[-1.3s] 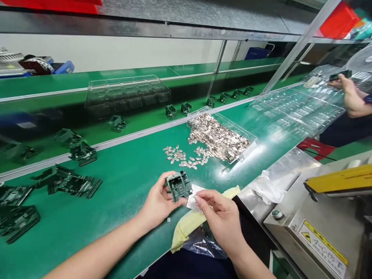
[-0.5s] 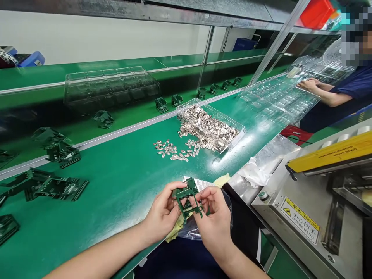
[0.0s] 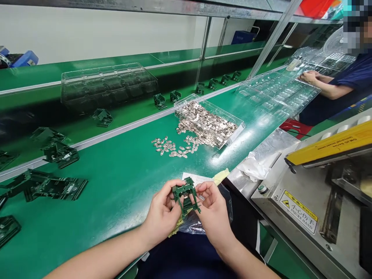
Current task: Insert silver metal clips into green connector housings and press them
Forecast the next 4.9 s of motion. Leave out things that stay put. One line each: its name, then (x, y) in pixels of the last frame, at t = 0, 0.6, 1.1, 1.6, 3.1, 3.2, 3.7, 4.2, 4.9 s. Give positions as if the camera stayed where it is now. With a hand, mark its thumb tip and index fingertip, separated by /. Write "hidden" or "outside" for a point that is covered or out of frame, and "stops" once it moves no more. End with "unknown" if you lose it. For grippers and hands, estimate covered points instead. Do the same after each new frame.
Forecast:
green connector housing: (186, 197) (199, 171) (210, 179) (210, 179) (248, 217) (256, 221) hidden outside outside
green connector housing: hidden hidden hidden hidden outside outside outside (292, 210) (267, 221)
left hand: (185, 197)/(185, 185) (195, 174)/(198, 164) (206, 182)/(206, 171) (203, 184)/(206, 172) (236, 214)/(241, 200) (245, 217)/(249, 201) outside (329, 230)/(326, 200) (277, 240)/(285, 214)
right hand: (189, 196)/(199, 192) (216, 206)/(212, 206) (214, 201)/(209, 208) (209, 204)/(209, 208) (244, 213)/(248, 205) (253, 219)/(254, 204) unknown

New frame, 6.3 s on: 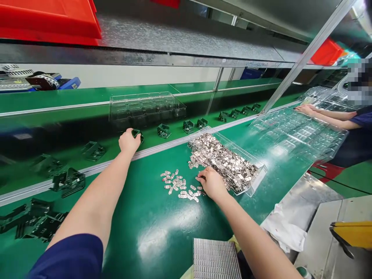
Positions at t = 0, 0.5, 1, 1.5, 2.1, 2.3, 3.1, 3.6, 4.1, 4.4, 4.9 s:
green connector housing: (137, 136) (132, 211) (140, 225) outside outside outside (241, 252) (242, 249) (243, 246) (242, 250) outside
left hand: (141, 133)/(134, 128) (141, 217)/(121, 187) (152, 234)/(148, 203) outside/(200, 259) outside/(199, 266) outside/(202, 273) (227, 246)/(231, 231) (226, 245)/(232, 231) (226, 238)/(232, 225) (233, 245)/(229, 227) outside/(249, 274)
right hand: (199, 177)/(199, 177) (201, 173)/(199, 174) (201, 231)/(195, 227) outside/(215, 272) outside outside outside outside outside outside outside

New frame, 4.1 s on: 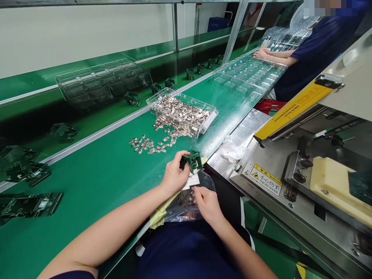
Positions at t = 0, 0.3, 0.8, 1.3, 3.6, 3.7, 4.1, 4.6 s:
green connector housing: (366, 188) (366, 188) (366, 188) (366, 188) (120, 103) (114, 104) (121, 105) (121, 105)
green connector housing: (192, 161) (186, 161) (201, 183) (220, 191) hidden hidden hidden hidden
green connector housing: (63, 133) (63, 133) (63, 133) (63, 133) (63, 133) (63, 133) (87, 121) (116, 158)
left hand: (186, 165)/(189, 154) (186, 164)/(183, 154) (194, 186)/(194, 173) (216, 190)/(218, 178) (129, 105)/(118, 99) (123, 104)/(111, 100) (89, 119)/(76, 113) (109, 157)/(98, 149)
right hand: (196, 188)/(190, 193) (205, 189)/(202, 186) (201, 182)/(200, 184) (226, 204)/(239, 172) unknown

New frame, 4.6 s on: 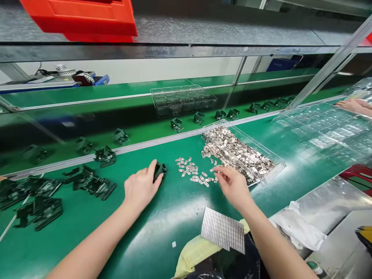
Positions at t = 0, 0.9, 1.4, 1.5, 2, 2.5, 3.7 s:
green connector housing: (159, 171) (203, 245) (211, 257) (211, 257) (211, 260) (240, 222) (239, 225)
left hand: (161, 174)/(154, 161) (214, 271)/(199, 224) (207, 260)/(203, 235) (205, 255)/(202, 235) (210, 269)/(206, 244) (229, 217)/(233, 204) (230, 222)/(230, 208)
right hand: (217, 173)/(212, 170) (210, 249)/(208, 252) (214, 257)/(211, 259) (213, 257)/(211, 259) (215, 258)/(222, 263) (235, 254)/(224, 256) outside/(239, 275)

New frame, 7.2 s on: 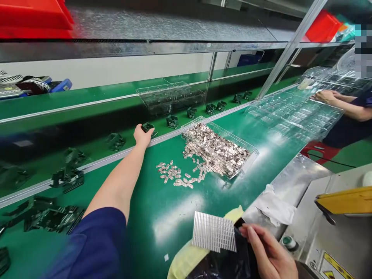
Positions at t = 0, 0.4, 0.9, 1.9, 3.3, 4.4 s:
green connector housing: (148, 128) (156, 128) stops
green connector housing: (116, 141) (116, 138) (134, 188) (142, 216) (189, 263) (212, 216)
left hand: (153, 129)/(142, 123) (122, 135)/(111, 129) (139, 190)/(125, 175) (148, 230)/(142, 206) (189, 269)/(186, 245) (216, 225)/(210, 208)
right hand: (246, 234)/(240, 229) (194, 163)/(197, 161) (191, 161)/(192, 160) (180, 213)/(183, 214) (192, 271)/(201, 273) (236, 272)/(231, 267)

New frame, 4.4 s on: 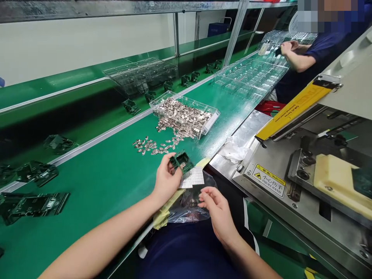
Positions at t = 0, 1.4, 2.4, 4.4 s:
green connector housing: hidden outside outside (117, 104)
green connector housing: (181, 163) (182, 165) (213, 189) hidden
left hand: (184, 166)/(179, 157) (182, 168)/(177, 158) (208, 191)/(209, 173) (117, 96)/(115, 93)
right hand: (200, 190)/(200, 191) (200, 186)/(196, 182) (213, 203)/(228, 166) unknown

